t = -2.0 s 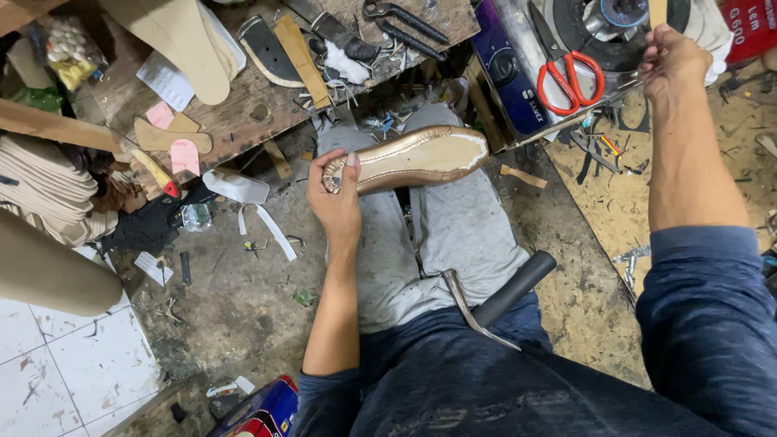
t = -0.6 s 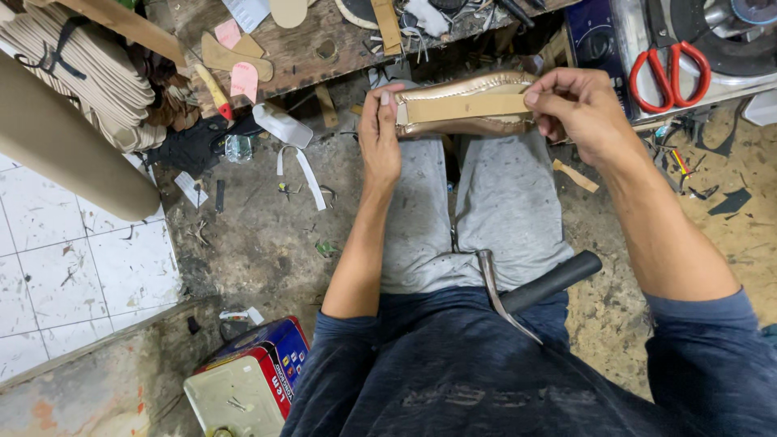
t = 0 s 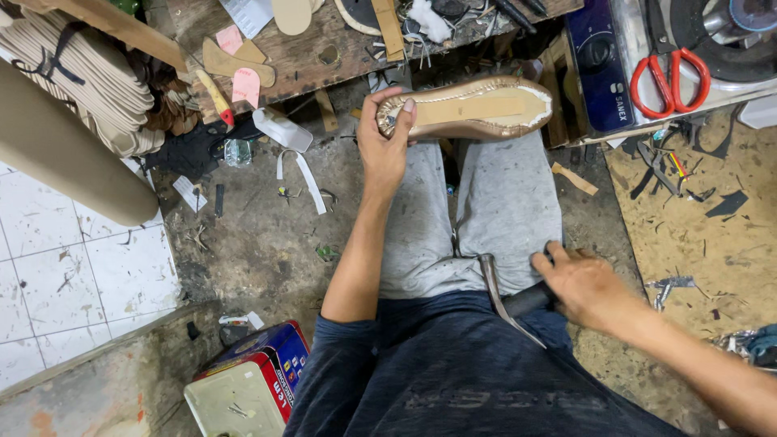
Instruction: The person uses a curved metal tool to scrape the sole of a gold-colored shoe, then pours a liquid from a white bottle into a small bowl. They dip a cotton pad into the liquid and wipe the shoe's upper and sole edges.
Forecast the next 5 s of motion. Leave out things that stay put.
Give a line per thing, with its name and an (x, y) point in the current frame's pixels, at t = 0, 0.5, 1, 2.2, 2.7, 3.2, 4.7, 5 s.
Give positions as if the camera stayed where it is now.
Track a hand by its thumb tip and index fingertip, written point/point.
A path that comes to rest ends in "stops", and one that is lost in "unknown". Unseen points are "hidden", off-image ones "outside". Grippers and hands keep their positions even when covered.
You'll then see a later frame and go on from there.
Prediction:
gold shoe on wooden last: (467, 110) (479, 108) (477, 109) (475, 108) (484, 106) (482, 106) (459, 143) (450, 145)
single tan strip: (471, 109) (482, 108) (486, 108) (477, 108) (487, 106) (499, 104) hidden hidden
black-handled curved hammer: (526, 301) (673, 261) (509, 168) (613, 165) (487, 153) (498, 156) outside outside
left hand: (411, 106)/(401, 93) (423, 104)/(414, 92) (417, 105)/(409, 92) (413, 103)/(405, 91) (386, 96)/(411, 87) (386, 98)/(409, 91) (380, 163)/(387, 138) (371, 169)/(379, 143)
right hand: (559, 304)/(535, 255) (568, 243)/(576, 214) (478, 177)/(481, 167) (577, 161)/(564, 173) (475, 173)/(482, 164) (476, 181)/(482, 164) (536, 22)/outside outside

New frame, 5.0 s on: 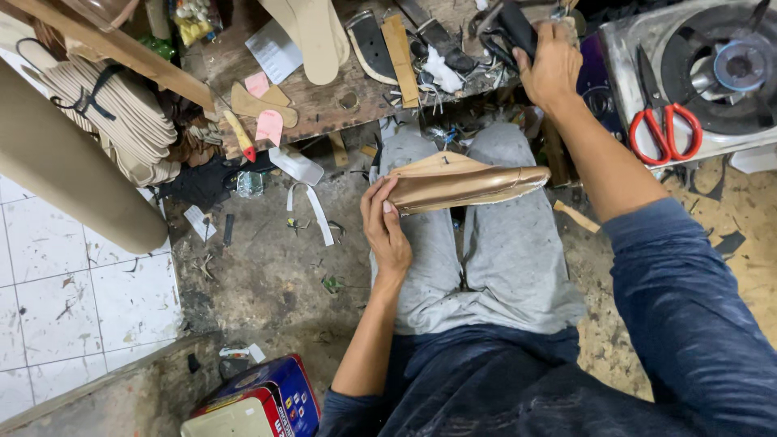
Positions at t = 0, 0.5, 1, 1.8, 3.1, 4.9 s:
gold shoe on wooden last: (461, 183) (468, 178) (491, 180) (463, 193) (475, 169) (478, 146)
left hand: (386, 204)/(393, 180) (378, 199)/(388, 178) (393, 195)/(404, 174) (381, 197)/(390, 174) (400, 205)/(383, 178) (405, 201)/(388, 175)
right hand: (514, 46)/(533, 21) (597, 139)/(601, 129) (583, 113)/(578, 96) (569, 135)/(575, 128) outside unknown

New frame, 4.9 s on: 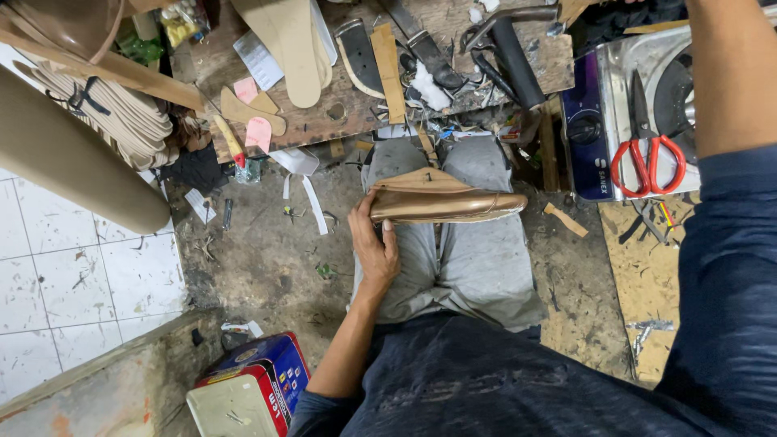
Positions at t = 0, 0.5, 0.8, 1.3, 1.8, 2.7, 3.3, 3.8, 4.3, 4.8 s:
bundle of tan strips: (388, 73) (388, 73) (388, 73) (397, 51) (352, 46) (367, 69) stops
black sole piece with white edge: (358, 58) (358, 58) (358, 58) (358, 58) (373, 50) (379, 59) stops
stack of beige insoles: (289, 42) (289, 42) (289, 42) (289, 42) (289, 42) (289, 42) (302, 59) (239, 80) (273, 79) (274, 59)
left hand: (387, 218)/(371, 191) (372, 220)/(365, 193) (351, 136)/(350, 123) (411, 97)/(400, 56) (390, 67)/(354, 36) (357, 87)/(310, 70) (342, 32)/(300, 15) (279, 57)/(252, 58) (311, 52)/(286, 49) (288, 106)/(266, 90)

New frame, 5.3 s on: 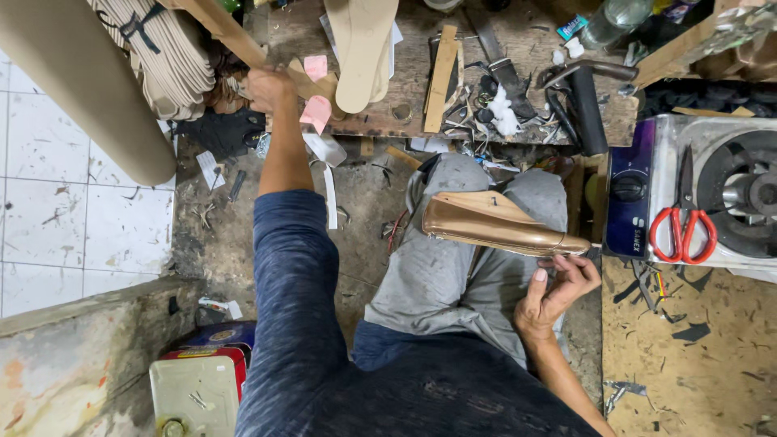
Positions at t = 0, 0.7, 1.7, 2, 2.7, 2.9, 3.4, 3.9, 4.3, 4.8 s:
stack of beige insoles: (362, 46) (362, 46) (362, 46) (362, 46) (362, 46) (360, 30) (358, 34) (356, 44) stops
thin metal rod: hidden hidden (294, 52) (292, 42) (459, 198) (517, 252) (526, 264) (526, 267) (528, 261) (532, 270)
left hand: (278, 52)/(264, 58) (282, 51)/(272, 56) (277, 56)/(257, 53) (288, 52)/(266, 45) (468, 235)/(473, 226) (386, 70)/(375, 52) (329, 21)/(327, 1) (323, 32)/outside (332, 23)/outside (319, 31)/outside
right hand: (541, 269)/(559, 255) (543, 271)/(563, 258) (533, 267)/(553, 254) (531, 265)/(551, 254) (496, 250)/(491, 234) (513, 257)/(503, 247) (518, 263)/(508, 252) stops

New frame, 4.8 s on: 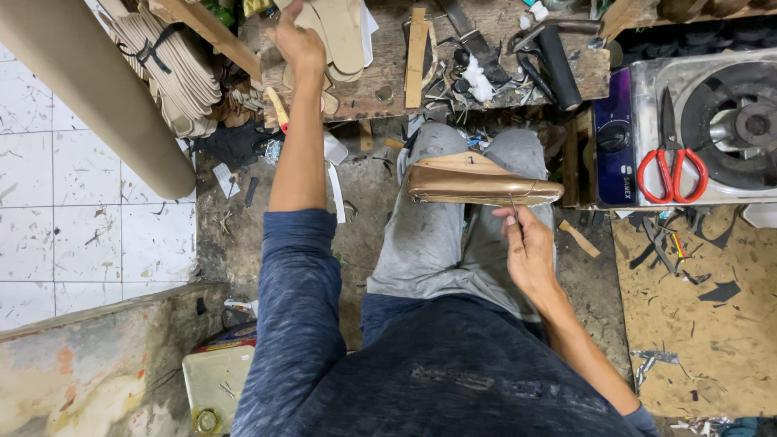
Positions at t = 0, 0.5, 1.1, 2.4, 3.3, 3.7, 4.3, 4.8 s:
gold shoe on wooden last: (481, 182) (481, 182) (490, 186) (484, 182) (484, 180) (521, 200) (534, 210) (514, 204)
thin metal rod: (518, 220) (507, 132) (495, 35) (495, 23) stops
left hand: (304, 28)/outside (379, 90)/(379, 59) (456, 170)/(461, 158) (449, 176)/(454, 162) (437, 172)/(434, 153) (469, 192)/(470, 174) (485, 196)/(487, 179) (470, 192)/(471, 177)
right hand: (511, 216)/(500, 213) (558, 192)/(546, 182) (495, 51)/(501, 34) unknown

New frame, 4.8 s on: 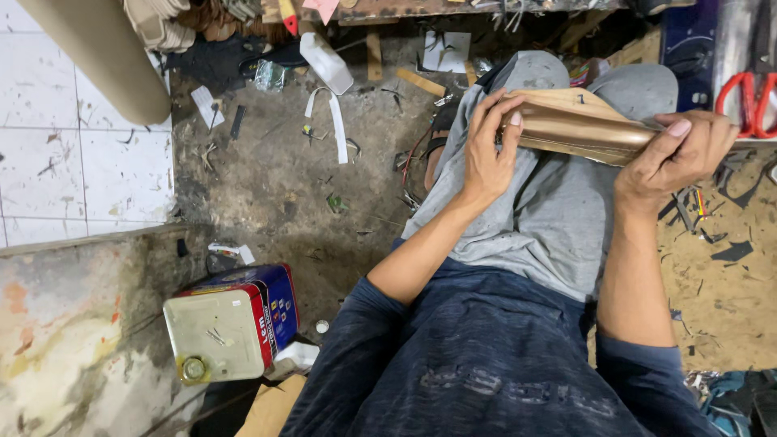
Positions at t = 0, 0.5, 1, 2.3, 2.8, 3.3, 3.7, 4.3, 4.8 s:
gold shoe on wooden last: (579, 127) (549, 119) (517, 110) stops
left hand: (517, 117)/(519, 99) (468, 106)/(476, 87) (357, 4)/outside unknown
right hand: (686, 126)/(660, 130) (632, 139)/(648, 115) (590, 119)/(595, 100) (628, 77)/(603, 68) (441, 14)/outside outside (579, 18)/outside (573, 195)/(568, 193) (559, 187)/(558, 179)

